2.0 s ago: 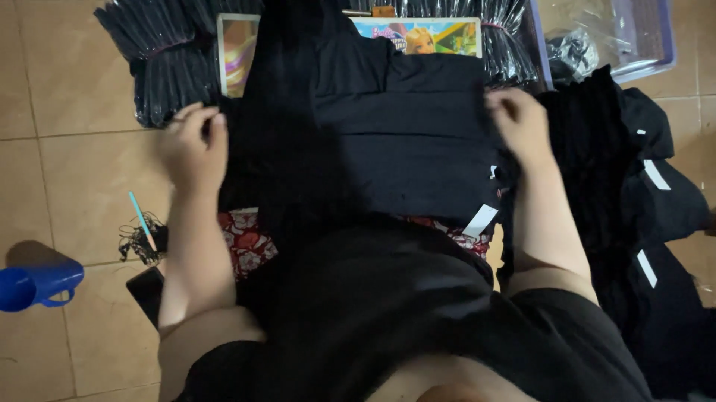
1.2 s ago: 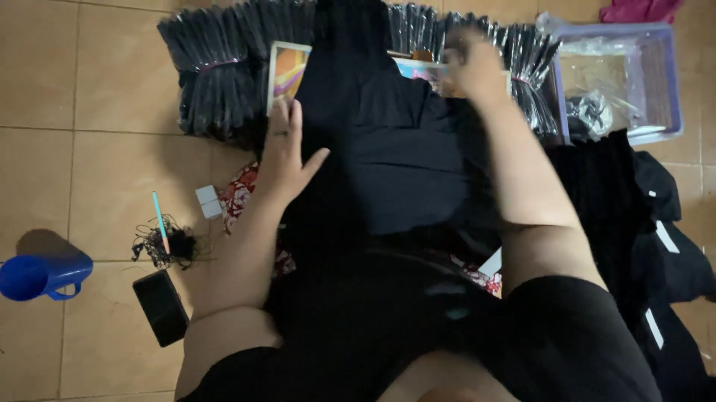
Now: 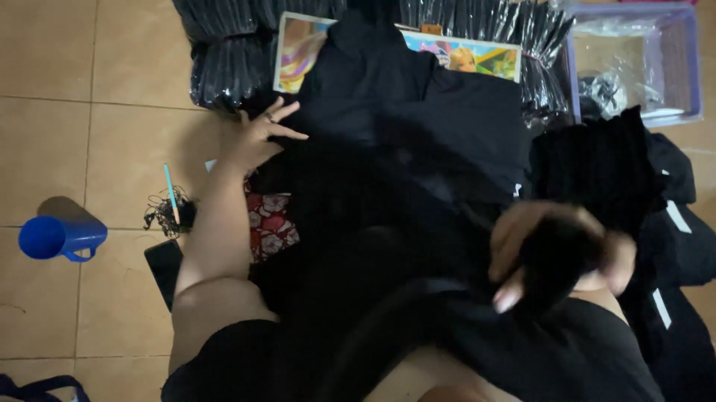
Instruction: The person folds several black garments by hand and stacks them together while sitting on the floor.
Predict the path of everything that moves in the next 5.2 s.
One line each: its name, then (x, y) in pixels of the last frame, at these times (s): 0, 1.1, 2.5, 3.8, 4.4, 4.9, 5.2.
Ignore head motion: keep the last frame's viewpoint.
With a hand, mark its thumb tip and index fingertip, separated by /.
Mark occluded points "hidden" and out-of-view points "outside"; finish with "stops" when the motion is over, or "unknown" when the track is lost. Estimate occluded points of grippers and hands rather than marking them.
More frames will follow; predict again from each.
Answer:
black long-sleeved garment with white tag: (397, 168) (422, 156) (429, 155) (431, 158) (432, 159) (422, 153) (423, 162)
left hand: (278, 147)/(305, 142) (369, 124)/(379, 110) (410, 182)/(421, 133) stops
right hand: (615, 279)/(535, 292) (538, 138)/(538, 142) (468, 157)/(489, 125) (526, 146)/(515, 133) (535, 171)/(539, 146) (533, 145)/(524, 129) (456, 166)/(478, 131)

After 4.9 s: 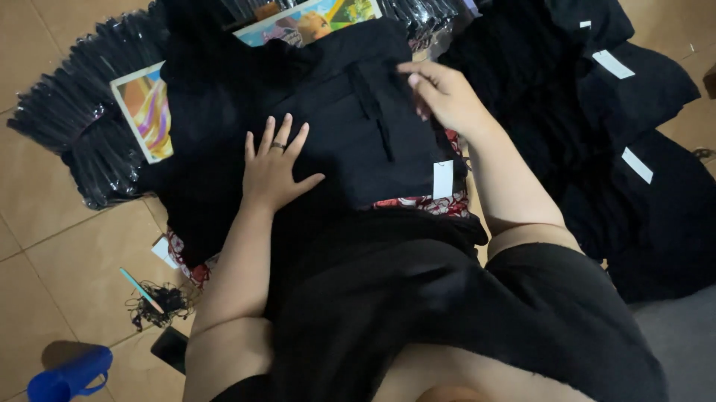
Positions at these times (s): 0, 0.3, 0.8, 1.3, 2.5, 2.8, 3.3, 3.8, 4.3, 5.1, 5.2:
black long-sleeved garment with white tag: (313, 145) (323, 151) (297, 148) (270, 179) (232, 194) (304, 153) (315, 152) (312, 162) (326, 145) (254, 24) (262, 45)
left hand: (323, 176)/(305, 125) (324, 175)/(306, 127) (357, 131)/(349, 87) (306, 144)/(296, 133) (177, 208)/(153, 210) (249, 177)/(206, 159) (303, 152)/(267, 118) (308, 196)/(266, 138) (268, 143)/(248, 108) (172, 71)/(153, 44) unknown
right hand: (411, 80)/(397, 67) (358, 136)/(359, 91) (393, 127)/(413, 107) (334, 212)/(312, 201) (277, 159)/(267, 133) (355, 123)/(351, 93) (312, 131)/(303, 93) (338, 178)/(329, 124) (346, 105)/(331, 68) outside unknown

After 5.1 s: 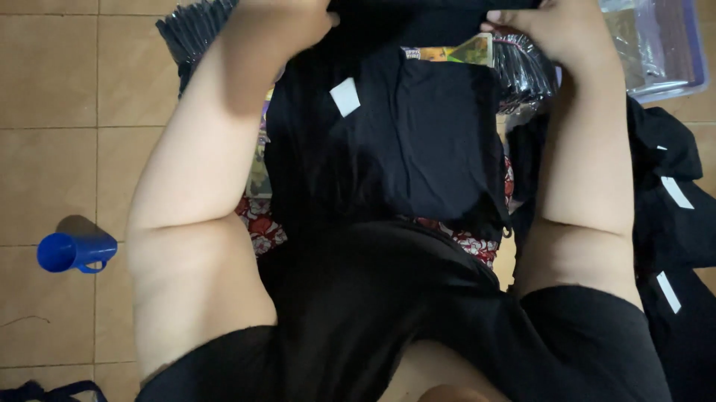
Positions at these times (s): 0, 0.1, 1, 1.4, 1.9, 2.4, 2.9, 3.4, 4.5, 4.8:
black long-sleeved garment with white tag: (408, 20) (405, 38) (383, 166) (371, 164) (380, 161) (382, 159) (378, 158) (379, 160) (382, 164) (381, 169)

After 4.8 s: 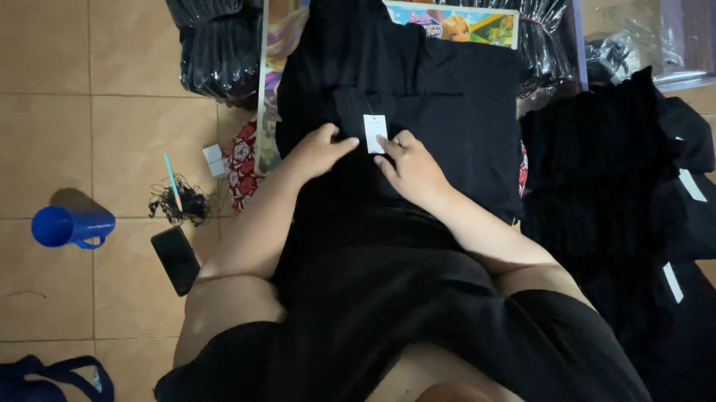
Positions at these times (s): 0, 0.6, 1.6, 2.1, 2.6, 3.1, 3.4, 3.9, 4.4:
black long-sleeved garment with white tag: (397, 147) (411, 132) hidden hidden hidden hidden hidden hidden hidden
black long-sleeved garment with white tag: (397, 73) (397, 73) (397, 73) (427, 111) (387, 101) (396, 64) (400, 82) (430, 99) (410, 104)
left hand: (356, 141)/(339, 134) (422, 208)/(419, 169) (405, 168)/(420, 156) (346, 106)/(336, 66) (313, 90)/(287, 56) (289, 39)/outside (257, 115)/(253, 137) (278, 119)/(273, 117) (298, 173)/(264, 167)
right hand: (379, 157)/(378, 142) (400, 149)/(398, 144) unknown

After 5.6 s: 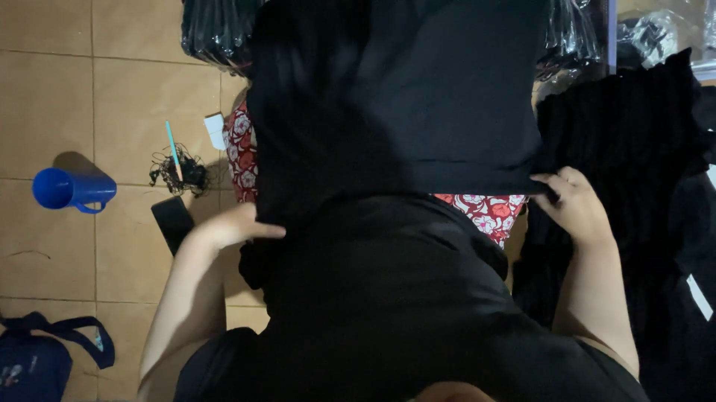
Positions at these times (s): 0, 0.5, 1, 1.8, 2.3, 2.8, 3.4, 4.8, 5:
black long-sleeved garment with white tag: (392, 106) (404, 61) (415, 42) (404, 33) (391, 47) (399, 42) (401, 37) outside (430, 38)
left hand: (288, 231)/(284, 208) outside (298, 68)/(277, 62) (282, 98)/(276, 98) (264, 75)/(258, 71) (300, 78)/(284, 80) (268, 64)/(255, 76) outside (276, 5)/(266, 7)
right hand: (534, 198)/(535, 178) (602, 70)/(584, 80) (549, 107)/(544, 110) (582, 95)/(595, 95) (563, 104)/(572, 103) (547, 107)/(550, 102) (594, 91)/(601, 91) outside (634, 59)/(648, 49)

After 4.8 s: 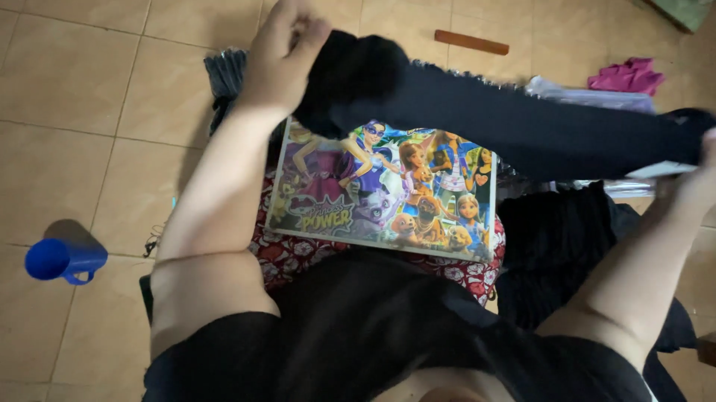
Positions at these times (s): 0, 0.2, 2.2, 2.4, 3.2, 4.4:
black long-sleeved garment with white tag: (487, 112) (418, 150) hidden hidden (415, 101) hidden
left hand: (322, 29)/(310, 39) (301, 119)/(292, 119) unknown
right hand: (683, 138)/(694, 131) (568, 176)/(577, 171) unknown

